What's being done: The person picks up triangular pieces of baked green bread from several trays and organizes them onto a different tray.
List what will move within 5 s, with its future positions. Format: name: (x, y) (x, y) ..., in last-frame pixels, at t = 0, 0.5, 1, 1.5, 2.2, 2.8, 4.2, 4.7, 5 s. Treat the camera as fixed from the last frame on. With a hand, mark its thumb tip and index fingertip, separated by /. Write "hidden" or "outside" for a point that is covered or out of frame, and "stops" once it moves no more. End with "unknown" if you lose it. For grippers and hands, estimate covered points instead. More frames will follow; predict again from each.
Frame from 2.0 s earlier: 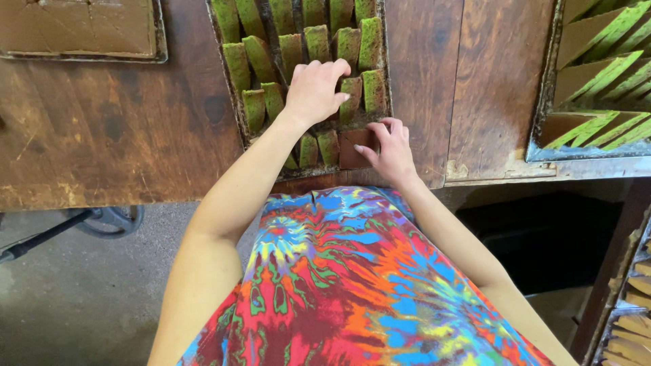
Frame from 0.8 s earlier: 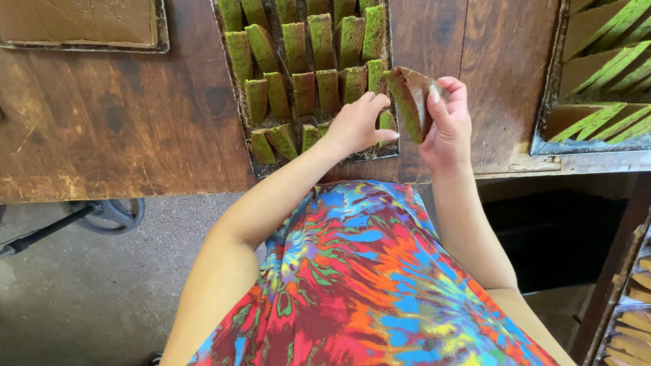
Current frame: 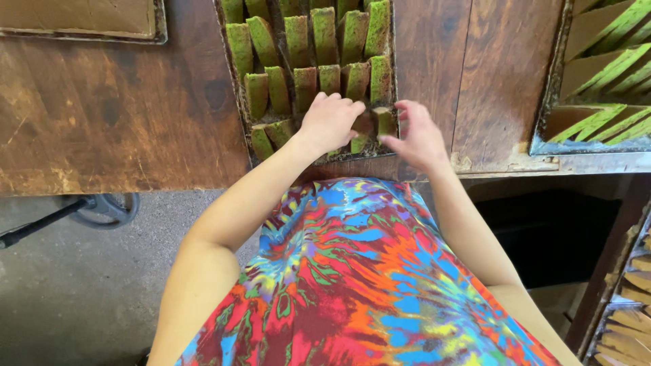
metal tray of upright green bread wedges: (309, 57) (309, 57) (310, 58) (298, 20) outside outside stops
metal tray of brown-topped sliced bread: (81, 17) (81, 17) (81, 17) (81, 17) (81, 17) (81, 17) outside outside outside
green bread wedge: (361, 132) (361, 134) (330, 135) (330, 135) (330, 135) hidden hidden hidden hidden
left hand: (359, 135)/(359, 116) (351, 151)/(356, 124) (275, 184)/(279, 178) (258, 150)/(264, 149) outside outside outside outside/(15, 19) (77, 53)/(89, 78)
right hand: (386, 138)/(401, 106) (386, 145)/(403, 114) (390, 162)/(381, 167) (380, 140)/(370, 143) outside outside (209, 37)/(213, 20) (223, 15)/outside (260, 36)/(260, 21)

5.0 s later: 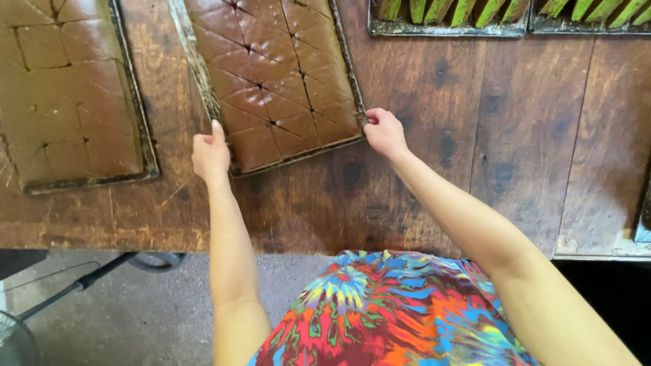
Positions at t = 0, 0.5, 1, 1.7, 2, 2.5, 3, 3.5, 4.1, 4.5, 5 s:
metal tray of brown-topped sliced bread: (270, 71) (317, 143) (371, 171) (418, 160) (410, 160) (418, 150) (425, 142) (437, 141) stops
green bread wedge: hidden hidden hidden hidden hidden hidden hidden (379, 85) (385, 71) (380, 81) (361, 55)
green bread wedge: hidden hidden hidden hidden hidden hidden hidden (399, 66) (405, 61) (408, 44) (404, 48)
left hand: (215, 124)/(212, 143) (278, 207)/(270, 221) (316, 227)/(305, 236) (346, 201)/(338, 202) (344, 201)/(337, 203) (347, 194)/(341, 196) (347, 192)/(341, 194) (361, 102)/(361, 82) (388, 74)/(368, 53) (369, 82)/(356, 80) (373, 83)/(357, 52)
right hand: (368, 126)/(368, 115) (416, 189)/(410, 179) (451, 231)/(444, 222) (474, 255)/(479, 254) (461, 251)/(462, 253) (472, 244)/(471, 247) (471, 248)/(472, 253) (399, 109)/(403, 94) (393, 54)/(395, 38) (415, 37)/(413, 22) (400, 59)/(405, 20)

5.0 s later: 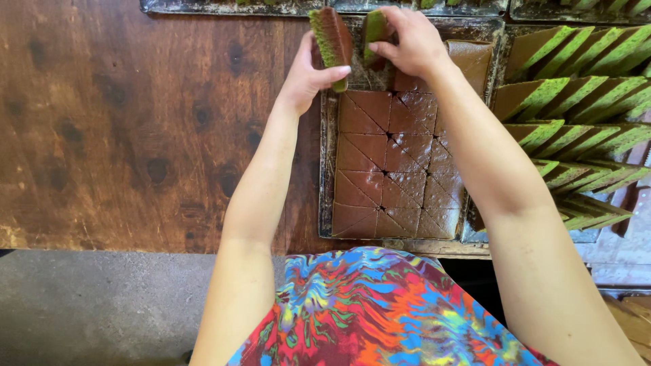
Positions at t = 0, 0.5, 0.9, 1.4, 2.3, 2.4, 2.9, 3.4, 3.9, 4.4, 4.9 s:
green bread wedge: (332, 43) (348, 29) (346, 45) (346, 45) (346, 45) (346, 45) (346, 45) (346, 45) (346, 45) (346, 45) hidden
green bread wedge: hidden (356, 115) (356, 115) (353, 102) (331, 79) (329, 81) (352, 81) stops
green bread wedge: hidden (378, 101) (375, 98) (372, 94) (371, 89) stops
green bread wedge: hidden hidden hidden hidden (353, 151) (353, 151) (348, 147) (342, 143) (333, 145) (337, 135) (347, 135)
green bread wedge: hidden hidden hidden hidden (373, 138) (373, 138) (364, 135) (355, 131) (376, 122) (365, 136) (365, 128)
left hand: (345, 72)/(330, 37) (348, 59)/(338, 6) (326, 95)/(329, 74) (362, 119)/(346, 87) (346, 98)/(326, 69) (349, 96)/(331, 65) (344, 106)/(332, 67) (349, 150)/(336, 126) (328, 146)/(322, 136) (349, 142)/(344, 111) (336, 145)/(333, 109)
right hand: (374, 47)/(380, 5) (370, 43)/(379, 16) (367, 78)/(367, 66) (365, 106)/(364, 80) (379, 95)/(379, 58) (381, 103)/(384, 69) (351, 141)/(363, 123) (357, 145)/(358, 116) (381, 130)/(378, 105) (374, 137)/(374, 111) (367, 163)/(352, 148)

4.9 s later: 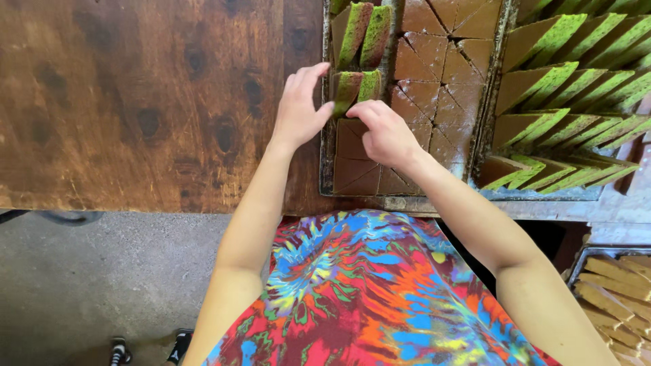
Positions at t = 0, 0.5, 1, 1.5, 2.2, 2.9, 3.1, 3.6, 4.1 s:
green bread wedge: (346, 91) (345, 73) stops
green bread wedge: (348, 145) (342, 139) (335, 140) (347, 108) stops
green bread wedge: (359, 132) (348, 127) (372, 122) (374, 115) (369, 108) stops
green bread wedge: hidden hidden (357, 156) (357, 156) (357, 156) (345, 155) (360, 150) (400, 126) (370, 143)
green bread wedge: hidden hidden (365, 172) (365, 172) (365, 172) (351, 203) (342, 175) (351, 145) (350, 147)
left hand: (333, 111)/(329, 70) (348, 144)/(331, 119) (331, 138)/(324, 122) (341, 130)/(337, 110) (346, 122)/(341, 86) (358, 171)/(358, 173) (365, 175)/(355, 156) (346, 150)/(350, 134) (348, 150)/(351, 130)
right hand: (367, 130)/(350, 113) (350, 144)/(350, 121) (373, 125)/(372, 106) (380, 113)/(375, 94) (381, 148)/(373, 138) (355, 156)/(360, 132) (373, 158)/(372, 127) (395, 123)/(406, 108) (366, 147)/(373, 129)

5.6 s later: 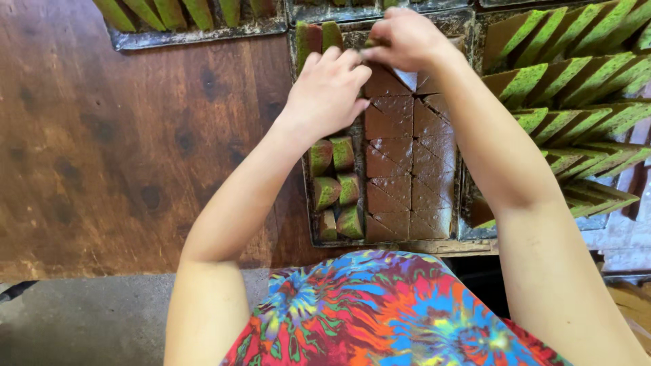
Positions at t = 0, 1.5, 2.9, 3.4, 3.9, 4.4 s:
green bread wedge: (366, 61) (364, 9) (363, 34) stops
green bread wedge: hidden (378, 86) (396, 77) stops
green bread wedge: hidden (370, 109) (367, 93) (367, 84) (368, 74) (368, 74)
green bread wedge: hidden hidden (371, 131) (393, 119) (400, 108) (400, 109)
green bread wedge: hidden hidden hidden (376, 147) (389, 144) (364, 115)
left hand: (363, 107)/(362, 77) (371, 23)/outside (356, 78)/(367, 67) (379, 97)/(380, 73) (375, 161)/(388, 133) (374, 116)/(371, 95)
right hand: (369, 57)/(377, 41) (377, 101)/(370, 79) (361, 151)/(376, 131) (396, 131)/(388, 106) (405, 120)/(400, 98) (412, 132)/(408, 104)

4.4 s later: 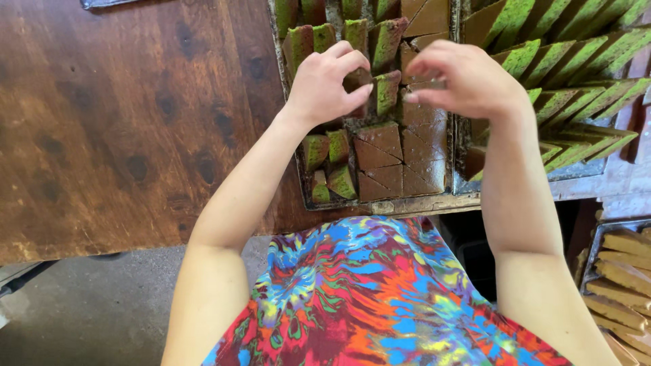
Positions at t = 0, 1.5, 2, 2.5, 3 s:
green bread wedge: (358, 89) (367, 77) stops
green bread wedge: (384, 137) (402, 115) stops
green bread wedge: (369, 157) (389, 121) (379, 118) (376, 114) (376, 114)
green bread wedge: (388, 177) (388, 177) (383, 159) (401, 152) (408, 142)
green bread wedge: (370, 189) (370, 189) (370, 189) (391, 171) (404, 157)
left hand: (369, 90)/(364, 66) (388, 137)/(396, 106) (363, 127)/(368, 110) (373, 167)/(371, 154) (394, 168)/(403, 140)
right hand: (411, 106)/(405, 75) (404, 130)/(393, 107) (382, 176)/(382, 152) (404, 153)/(394, 135) (407, 142)/(398, 124)

